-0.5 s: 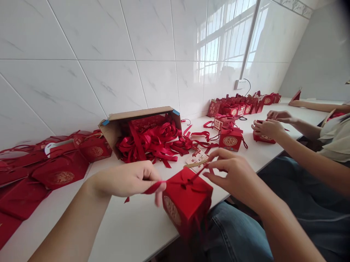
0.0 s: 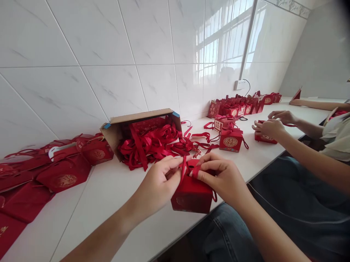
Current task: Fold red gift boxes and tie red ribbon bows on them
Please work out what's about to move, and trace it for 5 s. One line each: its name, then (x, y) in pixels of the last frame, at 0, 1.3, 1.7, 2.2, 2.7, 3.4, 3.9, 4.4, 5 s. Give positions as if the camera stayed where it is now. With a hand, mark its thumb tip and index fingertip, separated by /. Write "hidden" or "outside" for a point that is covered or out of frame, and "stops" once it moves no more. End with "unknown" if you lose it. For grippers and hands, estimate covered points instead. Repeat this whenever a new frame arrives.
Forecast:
red gift box with ribbon bow: (192, 189) (188, 196) (186, 192) (186, 193) (189, 189) (188, 187) (185, 185) (245, 133) (226, 148)
left hand: (186, 168)/(196, 162) (176, 174)/(177, 178) (179, 175)/(177, 179) (177, 169)/(169, 172) (178, 170)/(171, 174) (180, 160)/(177, 158) (179, 161)/(179, 159) (178, 161)/(178, 162) (180, 163)/(178, 164)
right hand: (192, 172)/(195, 177) (204, 175)/(205, 179) (202, 171)/(203, 174) (206, 178)/(210, 181) (208, 187)/(213, 190) (198, 194)/(197, 167) (192, 209)/(189, 161) (229, 150)/(259, 132) (222, 159)/(228, 151)

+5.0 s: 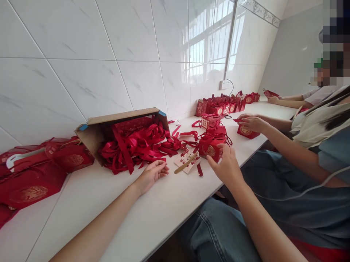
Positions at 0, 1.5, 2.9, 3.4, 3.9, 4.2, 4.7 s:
red gift box with ribbon bow: (212, 146) (228, 123) stops
red gift box with gold emblem: hidden hidden outside outside outside outside (98, 201)
left hand: (167, 163)/(166, 165) (159, 195)/(164, 197) unknown
right hand: (208, 157)/(213, 148) (205, 158)/(207, 153) (204, 160)/(206, 154) (204, 161)/(207, 154) stops

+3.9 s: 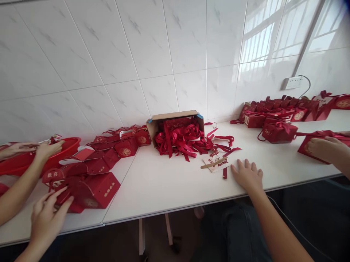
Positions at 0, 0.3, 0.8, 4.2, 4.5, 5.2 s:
red gift box with gold emblem: (98, 191) (120, 178) (150, 165) (147, 166) stops
red gift box with gold emblem: hidden hidden hidden (100, 190) (108, 180) (122, 175)
open red gift box with white label: hidden hidden hidden (63, 181) (71, 179) (91, 175)
left hand: (70, 193)/(66, 181) (97, 189)/(88, 178) (131, 170)/(134, 157) (90, 183)/(92, 175) (106, 168)/(102, 165) unknown

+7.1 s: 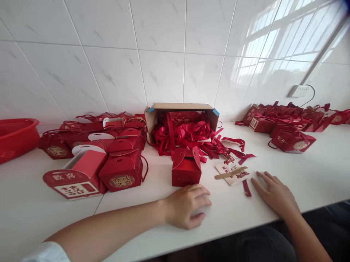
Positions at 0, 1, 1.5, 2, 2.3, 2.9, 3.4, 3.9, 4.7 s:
red gift box with gold emblem: (186, 167) (186, 167) (186, 167) (193, 176) (198, 189) (202, 196) stops
red satin ribbon: hidden (204, 135) (213, 149) (228, 171) (242, 193) (222, 187) (221, 183) (221, 181) (219, 179)
left hand: (205, 217)/(212, 208) (202, 215)/(209, 210) (192, 187)/(197, 178) (193, 168)/(198, 158) (196, 185)/(207, 172) (199, 192)/(213, 184) (199, 191)/(214, 184) (198, 189)/(211, 181) (202, 191)/(208, 188)
right hand: (253, 178)/(257, 172) (210, 131)/(209, 133) unknown

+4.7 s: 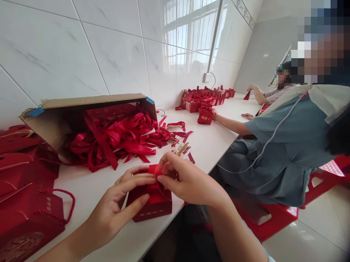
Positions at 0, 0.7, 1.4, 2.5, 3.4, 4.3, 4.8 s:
red gift box with gold emblem: (150, 195) (150, 194) (151, 195) (151, 192) (153, 201) (152, 205) (155, 199)
red satin ribbon: (160, 172) (160, 172) (174, 188) hidden (145, 177) (141, 179) (132, 180)
left hand: (147, 193)/(154, 185) (147, 194)/(156, 179) (145, 199)/(154, 171) (137, 174)/(136, 168) (141, 183)/(135, 172) (140, 176)/(135, 183) (121, 175)/(122, 178)
right hand: (161, 180)/(161, 176) (159, 179)/(162, 172) (162, 163)/(150, 154) unknown

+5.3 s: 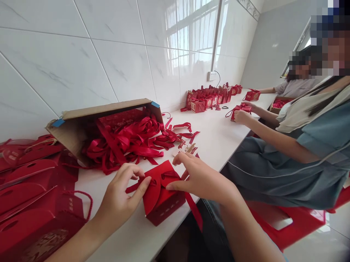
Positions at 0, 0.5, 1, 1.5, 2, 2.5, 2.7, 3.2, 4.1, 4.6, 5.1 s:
red satin ribbon: (164, 182) (162, 174) (172, 174) (160, 165) (147, 143) (147, 137) (149, 137) (152, 155) (161, 176) (166, 171) (162, 172)
left hand: (148, 178)/(144, 178) (137, 169)/(132, 178) (137, 173)/(128, 190) (133, 163)/(138, 153) (128, 129)/(139, 119) (133, 135)/(133, 137) (131, 136)/(130, 125) (138, 127)/(155, 131) (100, 200)/(108, 188) (150, 174)/(145, 178) (146, 178)/(140, 187)
right hand: (166, 189)/(173, 168) (174, 175)/(190, 179) (185, 160)/(191, 168) (178, 152)/(172, 159) (151, 125)/(154, 142) (144, 118)/(145, 146) (146, 124)/(141, 141) (163, 148)/(162, 163) (201, 168)/(207, 169) (185, 177)/(170, 157) (172, 182)/(170, 155)

